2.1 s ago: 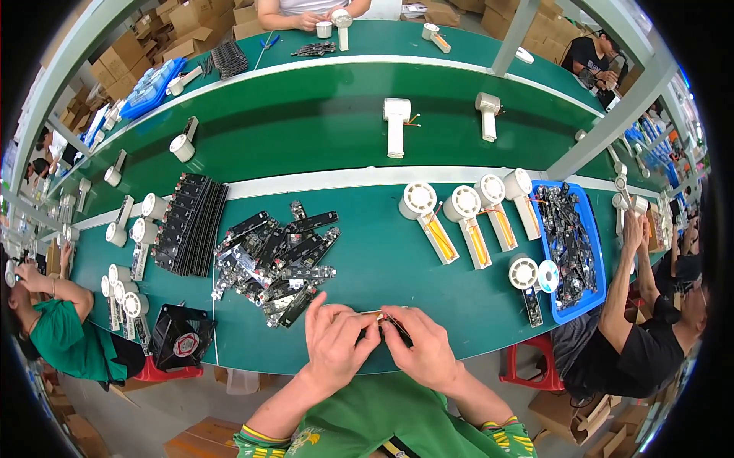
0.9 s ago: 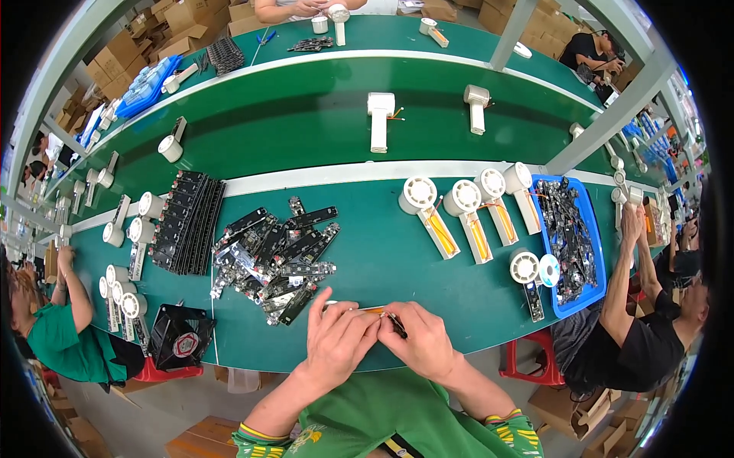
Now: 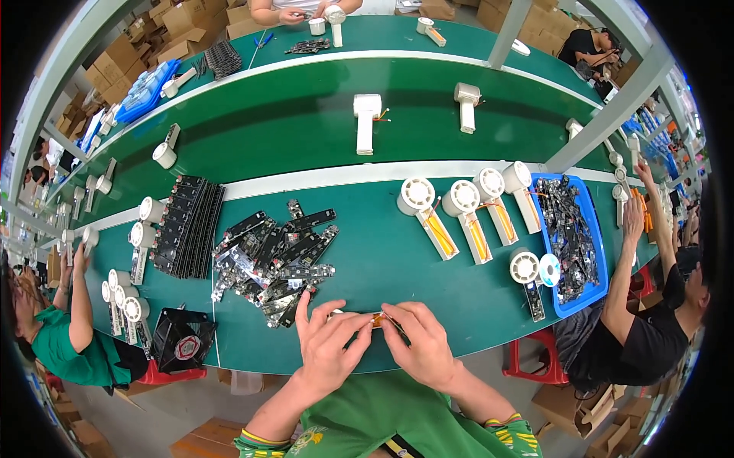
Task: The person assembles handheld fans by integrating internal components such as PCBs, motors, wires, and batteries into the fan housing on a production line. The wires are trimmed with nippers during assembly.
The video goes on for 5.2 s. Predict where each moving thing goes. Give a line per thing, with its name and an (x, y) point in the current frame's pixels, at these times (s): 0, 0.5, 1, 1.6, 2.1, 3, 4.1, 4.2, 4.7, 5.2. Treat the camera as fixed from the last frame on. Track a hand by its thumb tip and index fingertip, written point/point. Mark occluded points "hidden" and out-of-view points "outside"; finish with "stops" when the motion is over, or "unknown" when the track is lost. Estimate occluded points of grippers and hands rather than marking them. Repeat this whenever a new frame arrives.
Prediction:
white handheld fan housing: (365, 322) (363, 320) hidden hidden (361, 321) (354, 320) (349, 325) (350, 323) (360, 327) (361, 268)
narrow black circuit board: (397, 327) (391, 327) (383, 324) (388, 329) (389, 336) (379, 318) (374, 320) (375, 317) (379, 328) (365, 302)
left hand: (368, 326)/(367, 317) (364, 319)/(362, 312) (365, 319)/(366, 313) (368, 325)/(366, 320) (359, 333)/(362, 323) (347, 337)/(353, 323) (355, 334)/(356, 314) (355, 331)/(357, 312) (355, 346)/(360, 330) (371, 339)/(354, 304)
right hand: (387, 322)/(386, 307) (381, 320)/(381, 306) (380, 319)/(378, 306) (378, 323)/(378, 311) (383, 337)/(387, 319) (385, 331)/(384, 313) (369, 330)/(364, 310) (370, 326)/(366, 306) (371, 337)/(368, 313) (360, 299)/(351, 280)

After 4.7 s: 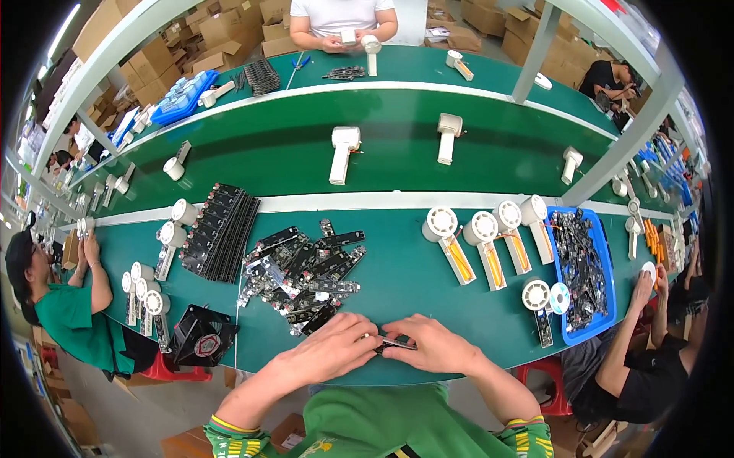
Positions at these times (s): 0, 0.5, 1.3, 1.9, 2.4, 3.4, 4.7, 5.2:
white handheld fan housing: (378, 340) (388, 284) (288, 108) (243, 143) stops
white handheld fan housing: (343, 151) (343, 151) (343, 151) (336, 136) (371, 184) (400, 320) (397, 322) (391, 323)
narrow black circuit board: (396, 342) (388, 315) (286, 123) (240, 157) stops
narrow black circuit board: (342, 239) (342, 239) (342, 239) (342, 239) (347, 237) (357, 233) (430, 315) (421, 326)
left hand: (371, 358)/(378, 343) (388, 352)/(375, 318) (284, 162)/(282, 161) (327, 172)/(315, 161) (359, 221)/(346, 200) (352, 237)/(354, 231) (390, 324)/(389, 316) (391, 321)/(393, 314)
right hand: (387, 351)/(386, 329) (381, 313)/(374, 296) (380, 293)/(380, 288) (378, 287)/(380, 283) (376, 278)/(380, 266) (402, 332)/(396, 302) (419, 318)/(420, 310) (408, 328)/(411, 310)

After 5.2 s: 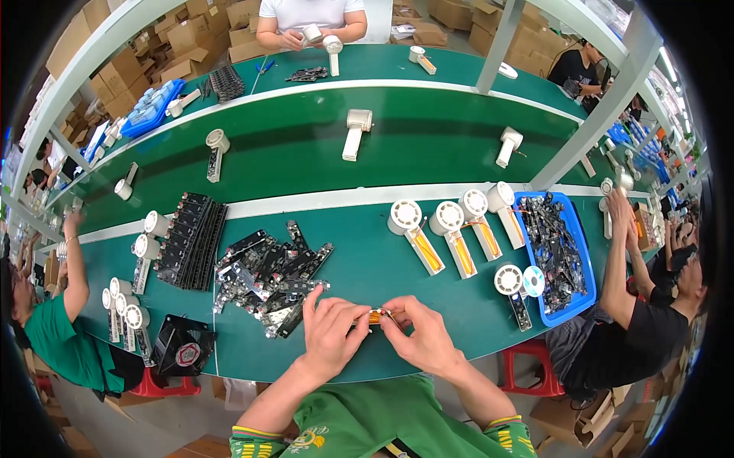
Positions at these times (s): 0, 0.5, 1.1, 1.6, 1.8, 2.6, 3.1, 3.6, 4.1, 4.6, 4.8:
right hand: (382, 323)/(383, 305) (382, 320)/(380, 304) (376, 317)/(376, 304) (378, 317)/(380, 307) (377, 315)/(377, 306) (383, 317)/(382, 300) (382, 320)/(381, 305) (381, 322)/(380, 308) (376, 321)/(380, 308) (366, 319)/(374, 312) (353, 323)/(359, 315)

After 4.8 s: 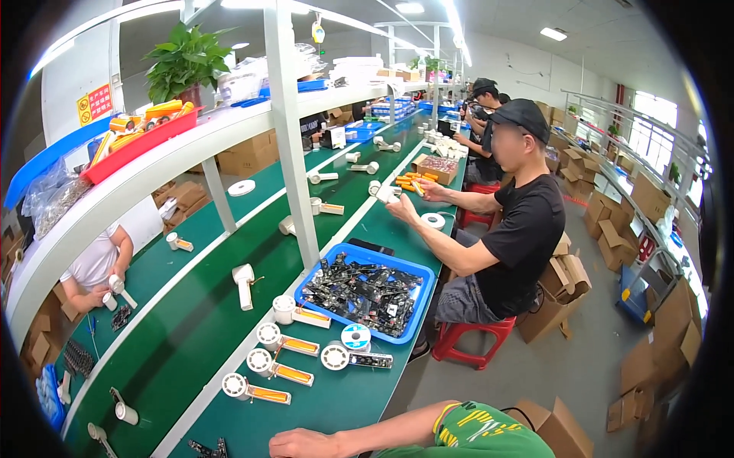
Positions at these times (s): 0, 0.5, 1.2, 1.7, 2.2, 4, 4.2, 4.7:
narrow black circuit board: hidden hidden (295, 452) (299, 443) (293, 448) outside outside outside
left hand: outside outside/(275, 454) outside outside outside outside outside outside/(252, 456)
right hand: outside outside outside/(280, 455) (296, 455)/(284, 445) outside/(278, 450) outside/(274, 457) outside outside/(277, 457)

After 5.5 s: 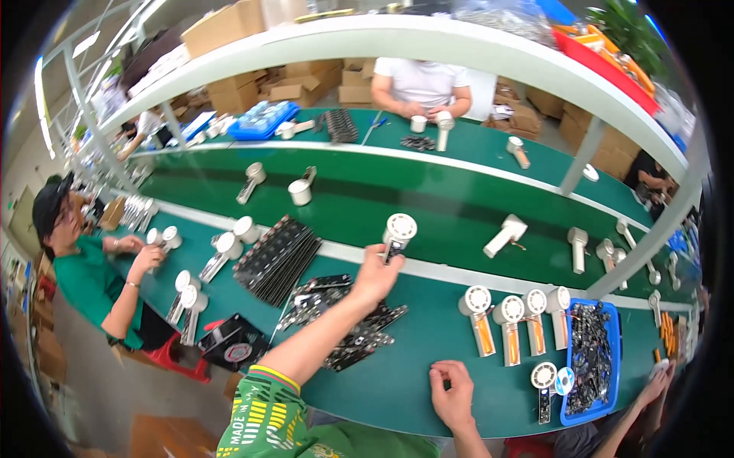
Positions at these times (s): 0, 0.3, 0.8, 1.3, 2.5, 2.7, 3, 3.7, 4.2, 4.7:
white handheld fan housing: (397, 237) (388, 214) (360, 198) (345, 202) stops
white handheld fan housing: (507, 234) (507, 234) (507, 234) (507, 233) (429, 377) (426, 376) (435, 377) (437, 373) (440, 378) (442, 378)
narrow black circuit board: (392, 252) (379, 226) (349, 211) (338, 214) stops
narrow black circuit board: (389, 317) (389, 317) (389, 317) (389, 317) (389, 317) (393, 317) (406, 322) (452, 387) stops
left hand: (402, 256)/(388, 250) (381, 229)/(377, 231) (347, 211)/(339, 206) (471, 252)/(468, 236) (380, 373)/(392, 366) (388, 332)/(390, 319) (385, 326)/(392, 319) (421, 386)/(427, 375) (427, 382)/(430, 377) (429, 380)/(431, 377)
right hand: (436, 370)/(438, 366) (434, 372)/(435, 369) (429, 373)/(430, 370) (428, 372)/(428, 371) (434, 401)/(438, 379) (433, 396)/(439, 373) (437, 395)/(448, 368) (445, 388)/(448, 373) stops

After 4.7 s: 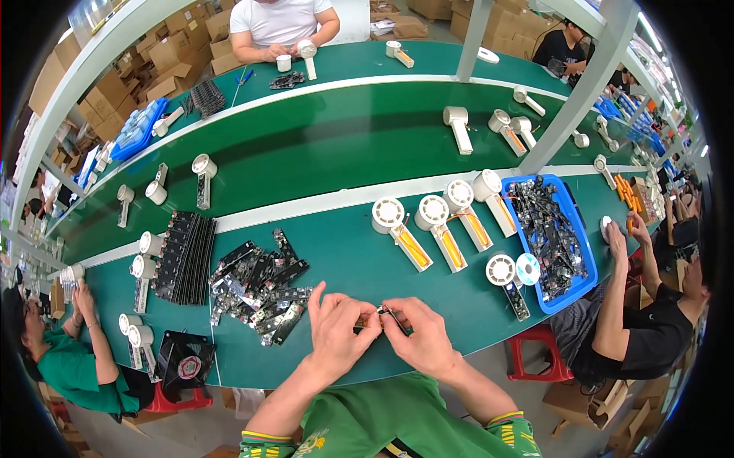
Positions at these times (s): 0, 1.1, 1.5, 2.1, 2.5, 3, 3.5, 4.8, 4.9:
narrow black circuit board: (397, 321) (396, 318) (396, 318) (398, 314) (394, 320) (393, 328) (387, 326) (386, 334) (388, 338)
left hand: (372, 317)/(370, 314) (376, 316)/(376, 311) (373, 315)/(376, 314) (366, 335)/(371, 328) (370, 323)/(372, 316) (373, 322)/(371, 316) (372, 320)/(373, 316) (360, 328)/(363, 319) (359, 327)/(363, 320)
right hand: (385, 318)/(387, 302) (387, 314)/(390, 304) (384, 318)/(387, 306) (385, 310)/(386, 298) (385, 316)/(383, 302) (385, 323)/(383, 308) (385, 324)/(383, 307) (381, 338)/(384, 319) (381, 344)/(379, 329)

